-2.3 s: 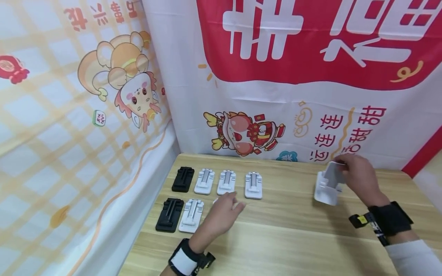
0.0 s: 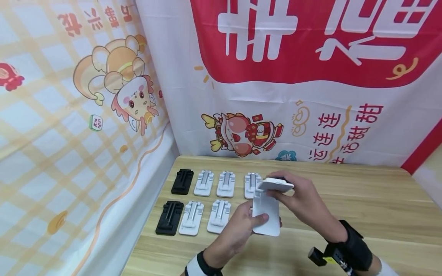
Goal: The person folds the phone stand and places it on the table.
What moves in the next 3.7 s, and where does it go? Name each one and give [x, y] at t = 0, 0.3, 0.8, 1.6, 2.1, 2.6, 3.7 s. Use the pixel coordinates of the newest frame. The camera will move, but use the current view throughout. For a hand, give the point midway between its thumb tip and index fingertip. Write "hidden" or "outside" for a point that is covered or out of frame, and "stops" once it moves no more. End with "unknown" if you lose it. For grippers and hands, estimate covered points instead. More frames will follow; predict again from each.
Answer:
white folding phone stand with gray pad: [267, 205] [262, 203] [255, 196] [251, 198] [254, 201] [255, 201] [250, 221]
left hand: [265, 206] [259, 204] [251, 195] [246, 195] [248, 197] [246, 194] [242, 218]
right hand: [264, 185] [270, 183] [260, 209] [253, 207] [260, 191] [260, 191] [256, 213]

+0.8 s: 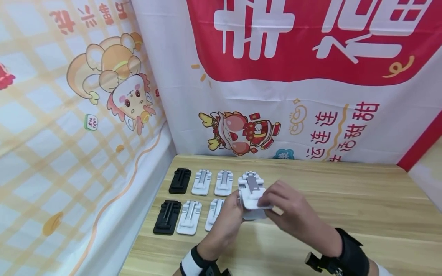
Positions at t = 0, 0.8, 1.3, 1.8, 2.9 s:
white folding phone stand with gray pad: [253, 195] [249, 197] [252, 199] [254, 199] [249, 216]
left hand: [249, 194] [243, 194] [245, 196] [244, 193] [240, 217]
right hand: [258, 208] [251, 206] [257, 190] [258, 190] [253, 211]

